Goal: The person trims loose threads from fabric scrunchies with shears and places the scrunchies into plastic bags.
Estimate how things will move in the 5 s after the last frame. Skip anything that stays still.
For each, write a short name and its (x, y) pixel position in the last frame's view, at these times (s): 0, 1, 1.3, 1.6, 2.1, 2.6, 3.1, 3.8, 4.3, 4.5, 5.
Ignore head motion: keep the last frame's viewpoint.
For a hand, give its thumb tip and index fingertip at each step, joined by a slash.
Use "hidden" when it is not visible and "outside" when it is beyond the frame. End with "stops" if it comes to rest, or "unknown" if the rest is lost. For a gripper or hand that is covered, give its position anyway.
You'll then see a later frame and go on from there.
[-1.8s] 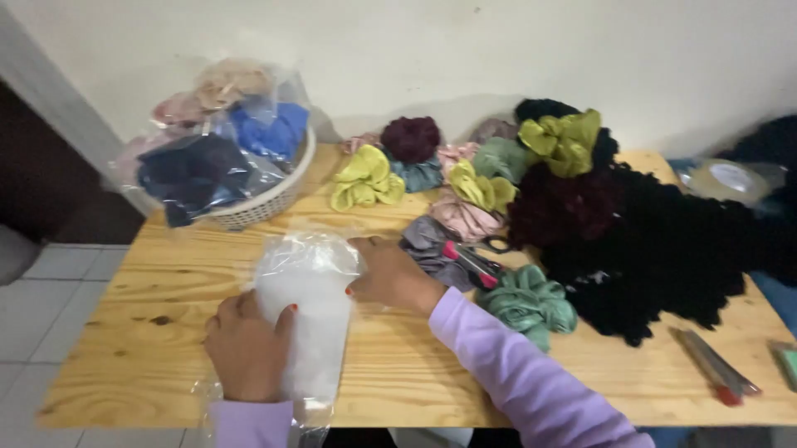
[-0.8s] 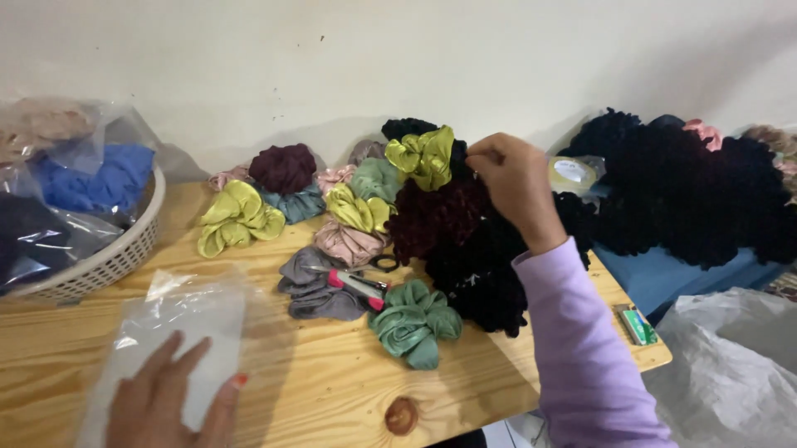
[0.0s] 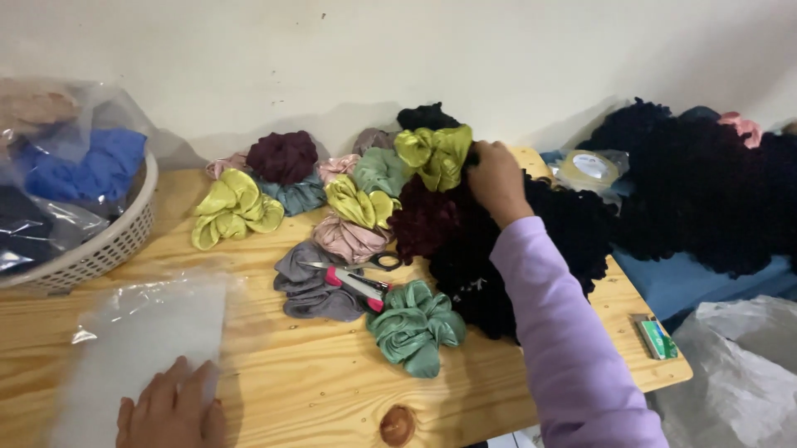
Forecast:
maroon satin scrunchie: (281, 157) (281, 157) (281, 157) (281, 157) (275, 153) (309, 268) (317, 278) (270, 258) (248, 250) (233, 254) (240, 257)
pink stapler: (356, 286) (356, 286) (356, 286) (356, 286) (356, 286) (356, 286) (356, 286) (356, 286) (353, 279) (350, 276) (372, 243)
left hand: (219, 409)/(204, 365) (279, 322)/(276, 277) (234, 274)/(218, 257) (239, 287)/(227, 270) (249, 288)/(237, 264) (317, 277)/(297, 274) (273, 254)/(284, 260) (252, 262)/(239, 262) (244, 272)/(205, 241) (211, 258)/(194, 250) (241, 266)/(214, 256)
right hand: (475, 166)/(472, 155) (345, 176)/(369, 196) (326, 185)/(321, 168) (334, 186)/(324, 177) (296, 149)/(297, 146) (328, 269)/(323, 219) (337, 251)/(342, 246) (329, 267)/(338, 261) (377, 262)/(376, 260) (364, 299)/(367, 262) (391, 258)/(392, 231)

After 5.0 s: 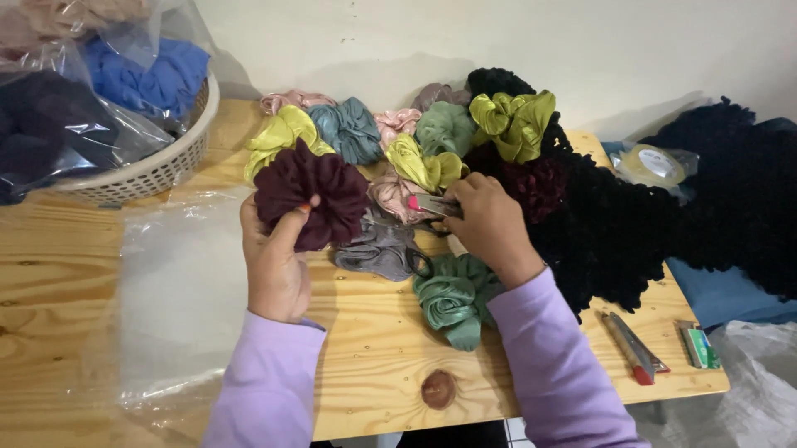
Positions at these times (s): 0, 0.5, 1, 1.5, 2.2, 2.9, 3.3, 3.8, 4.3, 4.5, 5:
maroon satin scrunchie: (311, 197) (307, 199) (324, 198) (341, 206) (390, 237) (397, 248) (392, 247) (391, 248) (383, 254) (389, 256) (386, 260)
black-handled scissors: (407, 249) (407, 249) (415, 234) (425, 172) (457, 176) (458, 178) (433, 192) (441, 178) (428, 189) (440, 180) (420, 204)
pink stapler: (433, 205) (429, 216) (428, 222) (428, 222) hidden hidden hidden hidden hidden hidden hidden
left hand: (309, 205)/(282, 191) (296, 189)/(282, 202) (278, 188)/(286, 186) (338, 213)/(309, 182) (365, 233)/(359, 232) (373, 248)/(383, 246) (386, 248)/(357, 252) (370, 248)/(377, 249) (392, 249)/(377, 235) (382, 250)/(377, 237) (370, 253)/(383, 220)
right hand: (445, 224)/(451, 197) (420, 260)/(427, 229) (443, 253)/(418, 227) (439, 220)/(426, 166) (416, 226)/(440, 191) (420, 226)/(436, 190) (400, 241)/(423, 194) (417, 238)/(430, 193) (403, 243)/(422, 198) (411, 234)/(428, 195) (402, 248)/(419, 203)

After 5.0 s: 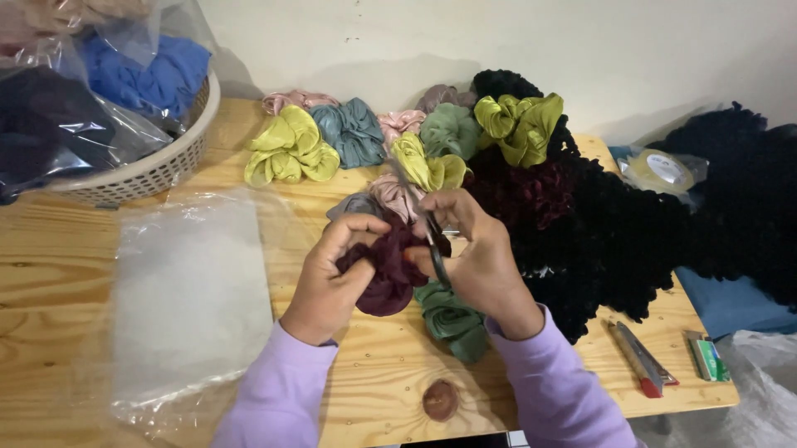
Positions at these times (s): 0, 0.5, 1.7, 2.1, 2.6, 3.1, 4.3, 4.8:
maroon satin scrunchie: (387, 266) (393, 270) (375, 244) (360, 235) (391, 241) (397, 252) (392, 244) (390, 241)
black-handled scissors: (423, 217) (450, 203) (444, 202) (416, 227) (439, 227) (451, 198) (447, 203) (432, 215)
left hand: (370, 259)/(384, 225) (379, 253)/(399, 215) (346, 254)/(352, 231) (335, 223)/(326, 228) (374, 259)/(359, 239) (377, 258)/(382, 224) (419, 276)/(384, 237) (376, 261)/(387, 237)
right hand: (403, 255)/(421, 208) (412, 245)/(428, 204) (402, 248)/(421, 208) (389, 286)/(400, 211) (408, 241)/(426, 202) (412, 238)/(431, 201) (408, 243)/(424, 205) (398, 249)/(421, 193)

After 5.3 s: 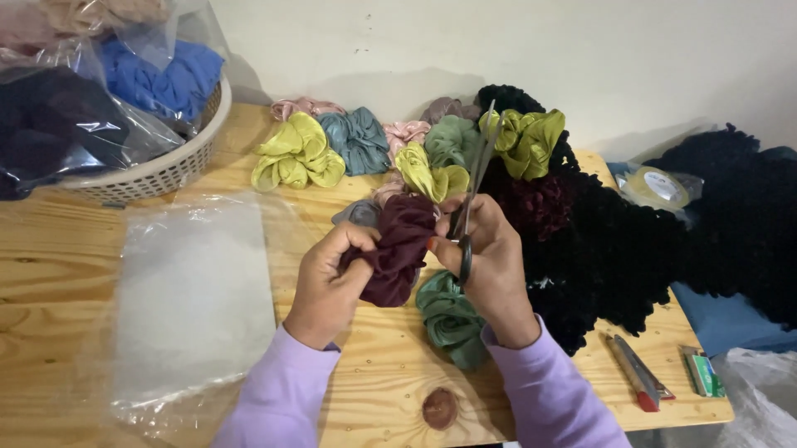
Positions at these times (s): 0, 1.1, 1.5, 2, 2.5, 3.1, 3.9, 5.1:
maroon satin scrunchie: (396, 250) (356, 240) (391, 264) (395, 263) (394, 256) (402, 257) stops
black-handled scissors: (468, 205) (419, 239) (426, 219) (465, 206) (450, 223) (467, 207) (463, 212) (455, 221)
left hand: (367, 256)/(374, 255) (326, 226)/(320, 193) (408, 273)/(384, 224) (365, 253)/(371, 213) (378, 268)/(371, 228) (375, 260)/(375, 261) (392, 270)/(375, 259) (398, 258)/(388, 241)
right hand: (424, 235)/(443, 205) (396, 298)/(394, 245) (399, 258)/(419, 215) (422, 235)/(441, 217) (410, 263)/(438, 207) (424, 243)/(442, 214) (424, 245)/(437, 219) (415, 247)/(442, 207)

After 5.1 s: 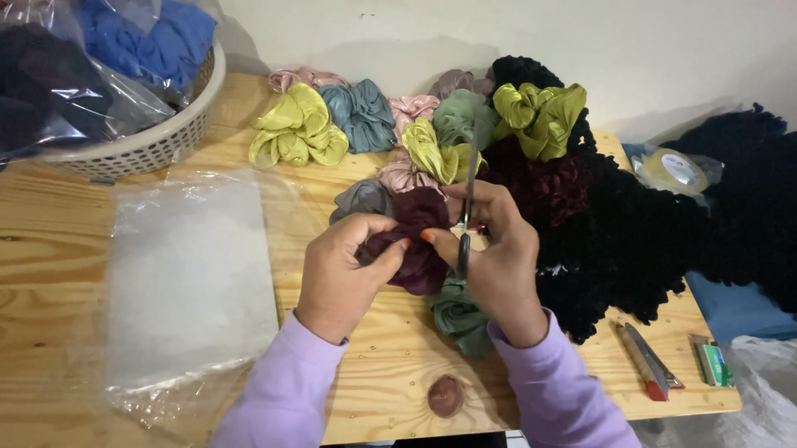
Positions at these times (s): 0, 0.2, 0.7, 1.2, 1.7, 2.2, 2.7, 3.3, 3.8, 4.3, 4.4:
maroon satin scrunchie: (411, 240) (409, 250) (414, 271) (405, 273) (396, 266) (395, 271) (405, 259) (404, 252) (393, 250) (403, 256) (402, 256)
black-handled scissors: (468, 204) (461, 225) (475, 196) (452, 215) (424, 220) (454, 209) (457, 205) (460, 202) (451, 205) (467, 193) (469, 191)
left hand: (406, 242)/(396, 224) (410, 241)/(406, 231) (402, 244)/(409, 222) (426, 267)/(398, 239) (385, 239)/(379, 225) (382, 226)/(376, 225) (388, 233)/(397, 220) (382, 236)/(395, 206) (391, 228)/(376, 224) (378, 231)/(369, 229) (379, 231)/(370, 205)
right hand: (425, 231)/(455, 189) (413, 233)/(447, 182) (431, 224)/(451, 191) (423, 235)/(435, 202) (401, 249)/(422, 194) (411, 249)/(431, 188) (420, 236)/(439, 196) (420, 231)/(440, 195) (414, 254)/(434, 182) (426, 225)/(446, 189) (426, 224)/(447, 189)

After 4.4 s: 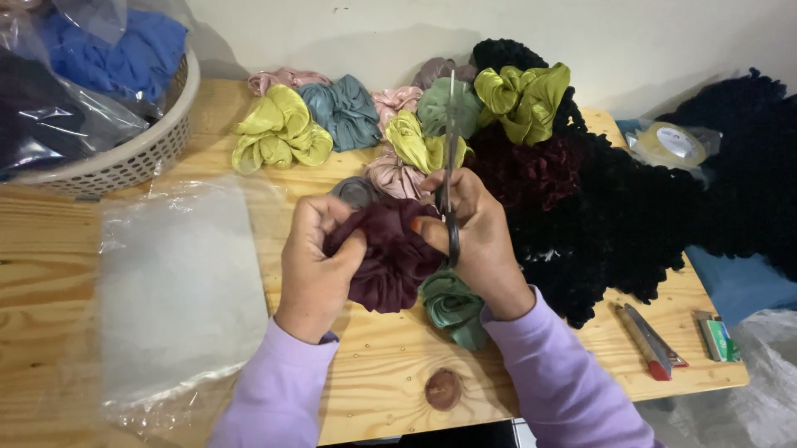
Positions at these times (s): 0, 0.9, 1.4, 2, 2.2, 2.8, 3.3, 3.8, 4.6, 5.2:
maroon satin scrunchie: (386, 253) (391, 258) (381, 259) (358, 222) (366, 224) (391, 237) (386, 240) (381, 241) (374, 240) (382, 247)
black-handled scissors: (448, 182) (446, 185) (439, 189) (394, 230) (408, 209) (426, 199) (443, 193) (435, 194) (460, 179) (436, 206)
left hand: (362, 228)/(350, 203) (359, 235)/(354, 197) (366, 228)/(356, 223) (333, 214)/(315, 192) (350, 234)/(359, 207) (396, 249)/(364, 222) (362, 226)/(364, 208) (359, 226)/(362, 210) (346, 206)/(353, 203) (373, 228)/(362, 212)
right hand: (407, 219)/(426, 181) (406, 221)/(423, 185) (404, 227)/(425, 181) (379, 277)/(380, 232) (381, 260)/(384, 217) (394, 236)/(408, 194) (404, 229)/(418, 192) (400, 226)/(418, 181) (409, 216)/(433, 176) (403, 230)/(418, 182)

